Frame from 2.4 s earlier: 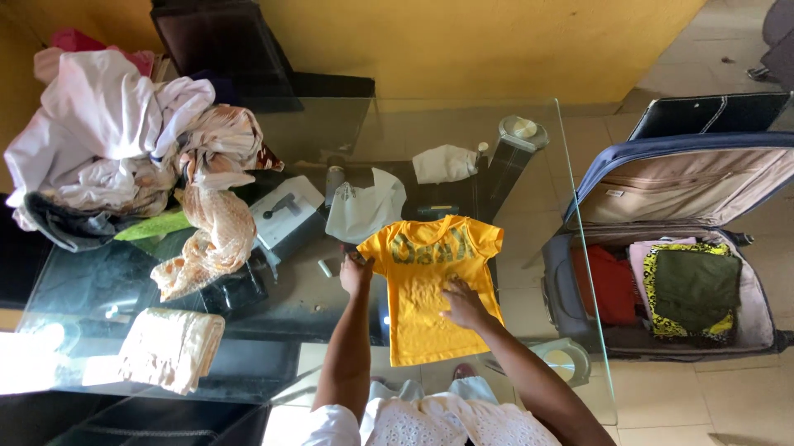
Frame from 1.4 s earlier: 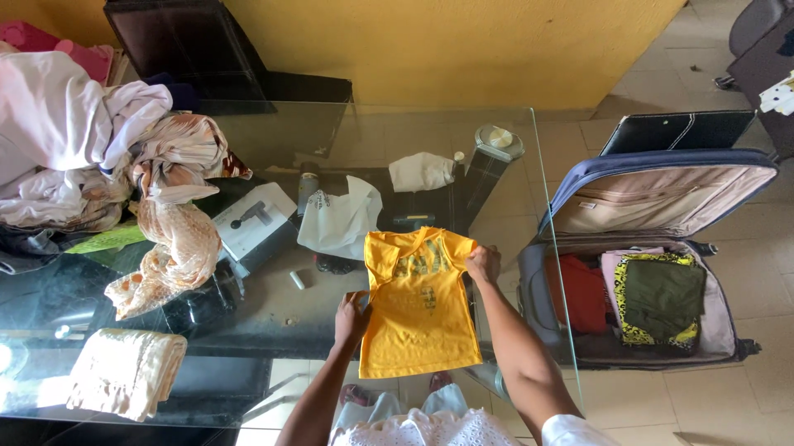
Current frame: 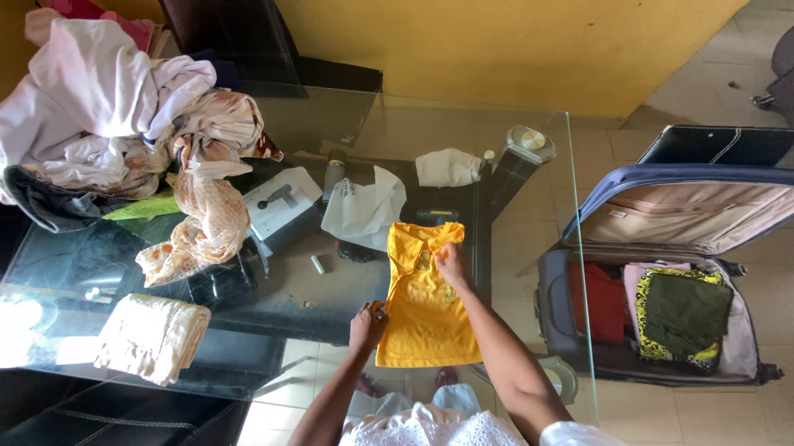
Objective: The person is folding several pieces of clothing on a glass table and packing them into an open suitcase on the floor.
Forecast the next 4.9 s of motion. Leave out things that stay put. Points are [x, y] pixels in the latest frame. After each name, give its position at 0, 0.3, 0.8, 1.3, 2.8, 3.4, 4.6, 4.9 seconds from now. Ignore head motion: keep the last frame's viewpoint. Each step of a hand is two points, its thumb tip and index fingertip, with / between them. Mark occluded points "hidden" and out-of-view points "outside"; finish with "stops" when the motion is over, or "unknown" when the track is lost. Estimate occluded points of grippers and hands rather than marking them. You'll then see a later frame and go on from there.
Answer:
small yellow T-shirt: [427, 297] [427, 294] [436, 290] [451, 285] [454, 293] [450, 270] [433, 274] [433, 279]
left hand: [387, 311]/[384, 300] [389, 322]/[384, 305] [396, 333]/[395, 309] [473, 353]/[473, 338] [454, 355]/[449, 355] [426, 270]/[433, 272] [427, 300]/[420, 294] [422, 287]/[413, 291]
right hand: [434, 254]/[442, 249] [447, 237]/[457, 232] [397, 256]/[404, 249] [466, 256]/[471, 255] [480, 337]/[490, 324] [484, 262]/[479, 259] [450, 278]/[456, 257] [432, 287]/[446, 266]

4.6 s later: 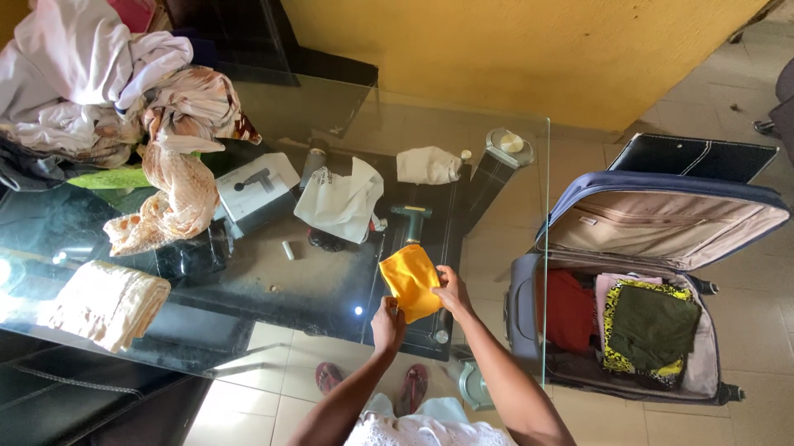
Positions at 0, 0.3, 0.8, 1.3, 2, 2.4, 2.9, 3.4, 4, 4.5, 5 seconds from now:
small yellow T-shirt: [412, 281] [412, 286] [352, 311] [145, 292] [109, 311] stops
white strappy dress: [68, 130] [68, 130] [68, 130] [68, 130] [68, 130] [92, 132] [83, 110] [332, 244] [405, 339] [402, 362] outside
left hand: [402, 306]/[396, 299] [398, 293]/[390, 297] [328, 304]/[338, 300] [100, 297]/[115, 293] [124, 249]/[98, 238] [81, 137]/[73, 125] [109, 136]/[103, 103] [320, 265]/[343, 277] [388, 354]/[405, 326] [397, 346]/[372, 325] [330, 367]/[356, 363]
right hand: [428, 287]/[437, 266] [410, 293]/[426, 274] [346, 290]/[343, 285] [255, 288]/[262, 275] [259, 270]/[264, 267] [279, 259]/[284, 260] [249, 211]/[243, 207] [388, 218]/[370, 205] [430, 323]/[424, 306] [399, 343]/[402, 330] [379, 431]/[377, 420]

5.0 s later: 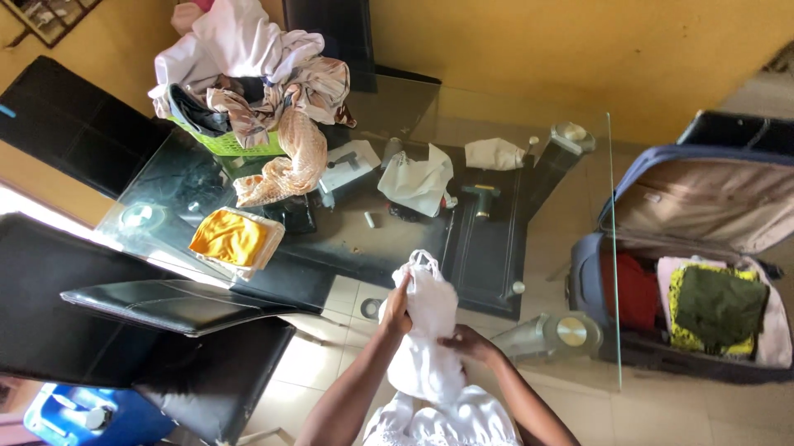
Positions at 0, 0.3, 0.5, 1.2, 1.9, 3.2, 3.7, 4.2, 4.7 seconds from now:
white strappy dress: [426, 332] [400, 337] [405, 359] [422, 335] [452, 319] [467, 230] [467, 235] [472, 249] [473, 244]
left hand: [404, 271]/[423, 274] [399, 303]/[417, 309] [395, 321]/[415, 324] [347, 279]/[359, 278] [354, 274]/[352, 272] [416, 114]/[417, 113] [440, 125]/[441, 124] [466, 157]/[462, 159] [485, 162]/[483, 170]
right hand: [441, 332]/[437, 329] [410, 364]/[408, 350] [414, 352]/[417, 324] [532, 314]/[533, 312] [570, 301]/[566, 317] [579, 123]/[573, 125] [543, 143]/[551, 138] [537, 176]/[550, 169] [558, 163]/[556, 163]

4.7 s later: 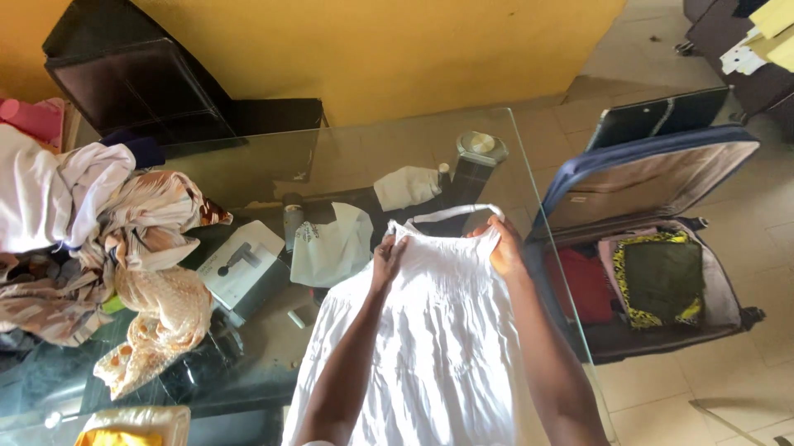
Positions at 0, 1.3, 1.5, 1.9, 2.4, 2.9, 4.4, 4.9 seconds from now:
white strappy dress: [428, 341] outside outside outside outside outside outside outside
left hand: [409, 239]/[410, 245] outside outside outside outside outside outside outside
right hand: [493, 220]/[489, 219] outside outside outside outside outside outside outside

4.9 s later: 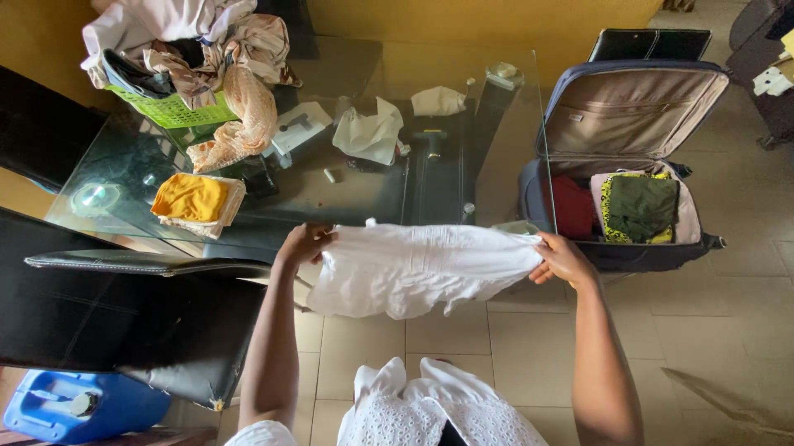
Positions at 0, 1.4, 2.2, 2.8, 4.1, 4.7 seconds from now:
white strappy dress: [422, 266] [438, 166] [431, 152] [431, 172] [434, 161] [436, 146]
left hand: [330, 223]/[324, 219] [374, 91]/[377, 100] [405, 103]/[397, 119] [399, 109]/[393, 108] [402, 88]/[400, 79] [404, 77]/[403, 68]
right hand: [539, 240]/[536, 231] [512, 99]/[509, 104] [479, 101]/[477, 100] [461, 138]/[459, 139] [467, 139]/[475, 132] [480, 80]/[486, 74]

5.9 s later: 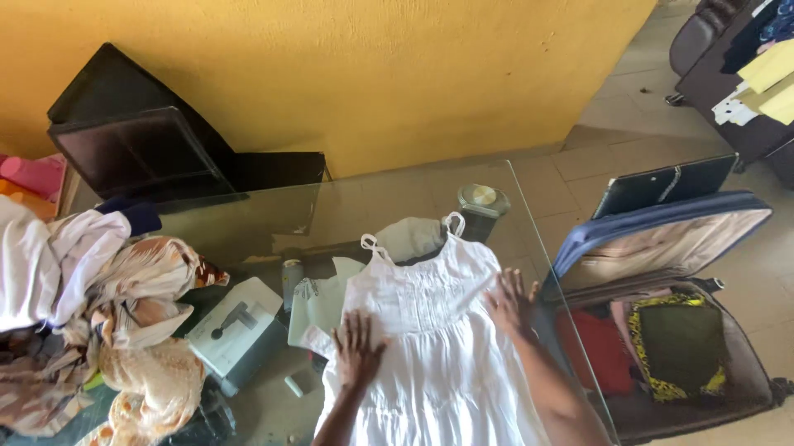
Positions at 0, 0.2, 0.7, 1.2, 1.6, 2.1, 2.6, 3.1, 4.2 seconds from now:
white strappy dress: [432, 347] [431, 347] [420, 377] [416, 361] [421, 355] [437, 358] [430, 355] [430, 355] [448, 368]
left hand: [390, 339]/[368, 309] [376, 352]/[353, 325] outside/[365, 435] outside outside outside [401, 353]/[389, 324] [408, 302]/[382, 277] outside
right hand: [481, 294]/[496, 270] [481, 317]/[494, 289] [538, 406]/[547, 375] outside outside outside [458, 312]/[470, 287] [449, 280]/[462, 254] [296, 392]/[312, 372]

